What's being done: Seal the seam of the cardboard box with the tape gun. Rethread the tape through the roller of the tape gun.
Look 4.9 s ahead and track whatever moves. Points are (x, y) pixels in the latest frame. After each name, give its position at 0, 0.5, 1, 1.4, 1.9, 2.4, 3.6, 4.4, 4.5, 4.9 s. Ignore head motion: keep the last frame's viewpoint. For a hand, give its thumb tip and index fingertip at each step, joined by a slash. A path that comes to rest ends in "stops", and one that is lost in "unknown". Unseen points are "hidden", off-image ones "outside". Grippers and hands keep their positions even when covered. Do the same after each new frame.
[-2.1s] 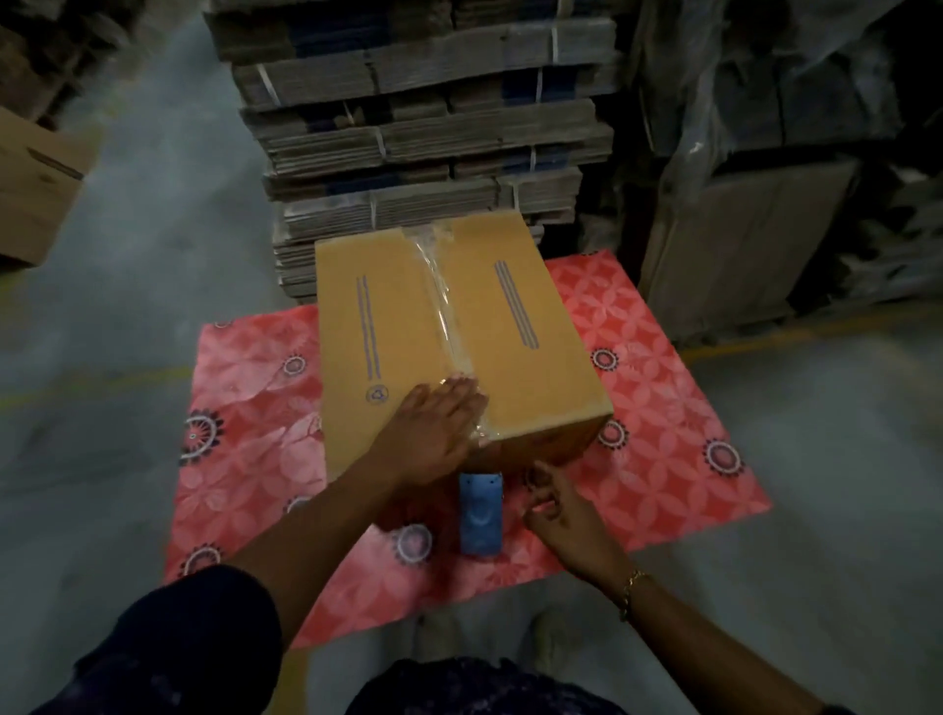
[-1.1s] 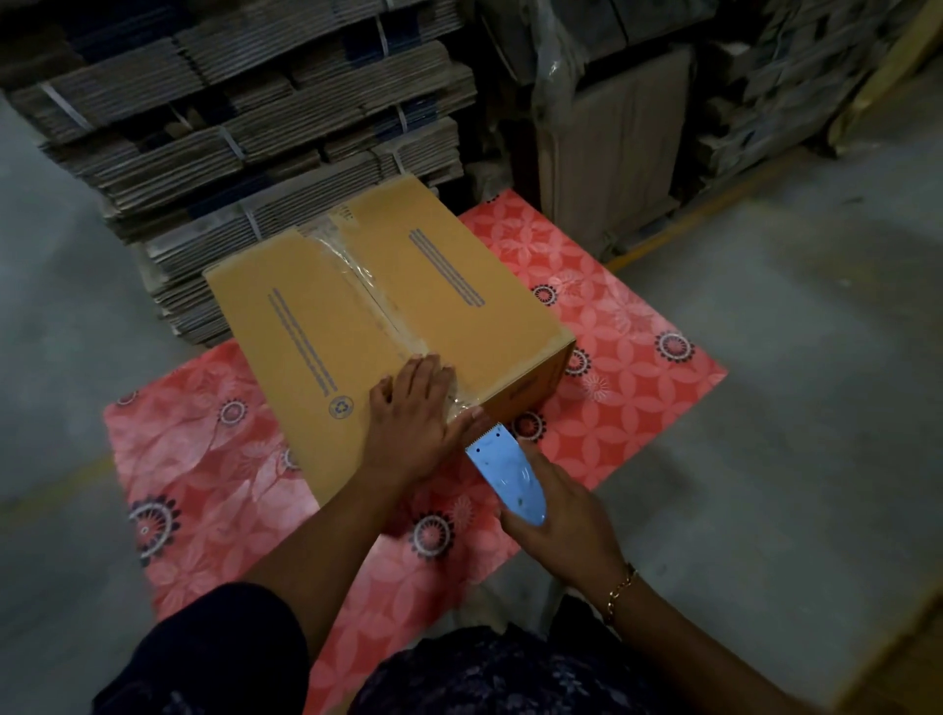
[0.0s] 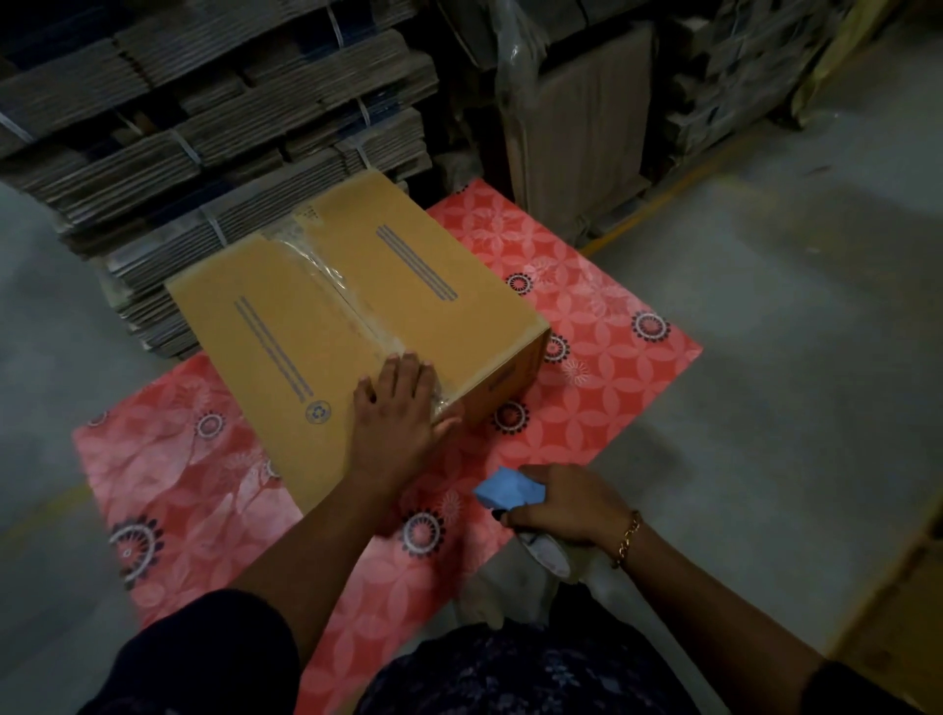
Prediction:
blue tape gun with clear tape roll: (525, 516) (551, 532) (548, 528) (551, 535) (545, 501) (542, 472) (571, 437) (586, 294) (542, 285) (498, 231)
left hand: (455, 418)/(417, 371) (468, 400)/(421, 377) (469, 402)/(422, 379) (465, 413)/(423, 380) (451, 432)/(421, 380) (441, 434)/(421, 370) (436, 440)/(427, 359) (551, 273)/(587, 309) (495, 282)/(554, 286) (473, 248)/(541, 241)
right hand: (502, 517)/(513, 495) (529, 533)/(537, 509) (532, 530)/(539, 511) (528, 537)/(536, 513) (523, 507)/(524, 458) (519, 473)/(530, 429) (552, 435)/(543, 394) (598, 187)/(577, 235) (620, 194)/(594, 215) (586, 322)/(566, 260)

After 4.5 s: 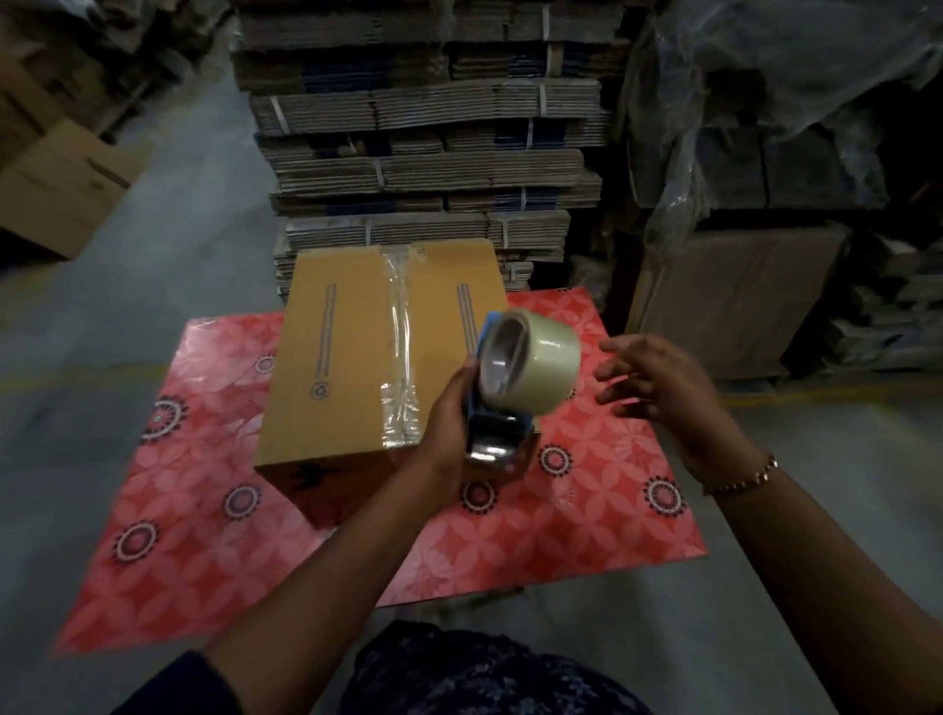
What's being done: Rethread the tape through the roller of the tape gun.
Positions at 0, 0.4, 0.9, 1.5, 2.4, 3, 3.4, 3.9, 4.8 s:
blue tape gun with clear tape roll: (516, 383) (493, 320) (474, 313) (477, 306) (470, 296) (472, 274) (467, 270) stops
left hand: (472, 358)/(522, 389) (459, 323)/(523, 346) (446, 322)/(506, 337) (453, 320)/(508, 331) (437, 303)/(505, 317) (478, 342)/(507, 305) (477, 324)/(510, 295) (476, 330)/(508, 299) (475, 342)/(504, 305)
right hand: (612, 343)/(597, 352) (503, 424)/(515, 367) (503, 382)/(502, 360) (515, 370)/(515, 349) (525, 380)/(508, 374) (531, 366)/(515, 336) (535, 373)/(549, 318) (521, 356)/(518, 341) (511, 344)/(518, 354)

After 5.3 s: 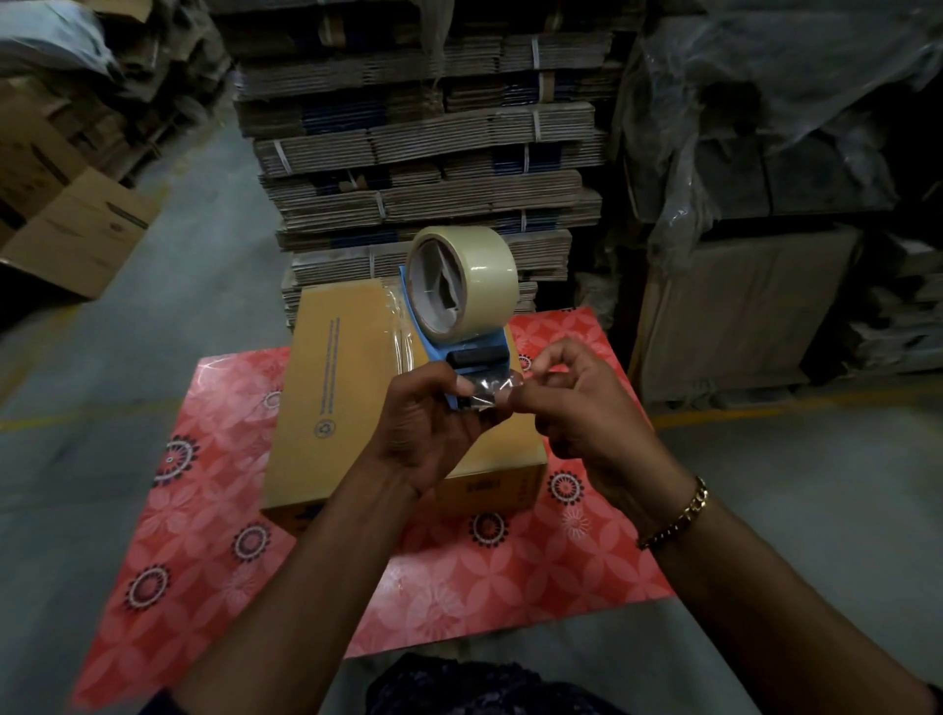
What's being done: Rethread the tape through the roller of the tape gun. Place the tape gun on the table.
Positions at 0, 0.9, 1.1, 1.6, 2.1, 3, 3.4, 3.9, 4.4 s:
blue tape gun with clear tape roll: (463, 311) (477, 319) (482, 322) (482, 324) (540, 363) (574, 418) (581, 401) (574, 395) (583, 397)
left hand: (474, 388)/(512, 346) (473, 377)/(520, 347) (478, 378)/(527, 353) (483, 376)/(524, 346) (501, 335)/(537, 383) (552, 333)/(542, 368) (527, 384)/(524, 368) (529, 383)/(523, 373) (531, 381)/(521, 362)
right hand: (502, 393)/(531, 373) (488, 403)/(523, 353) (494, 407)/(531, 348) (535, 405)/(547, 352) (606, 306)/(575, 316) (592, 429)/(584, 431) (589, 408)/(595, 417) (585, 406)/(590, 416) (611, 380)/(624, 372)

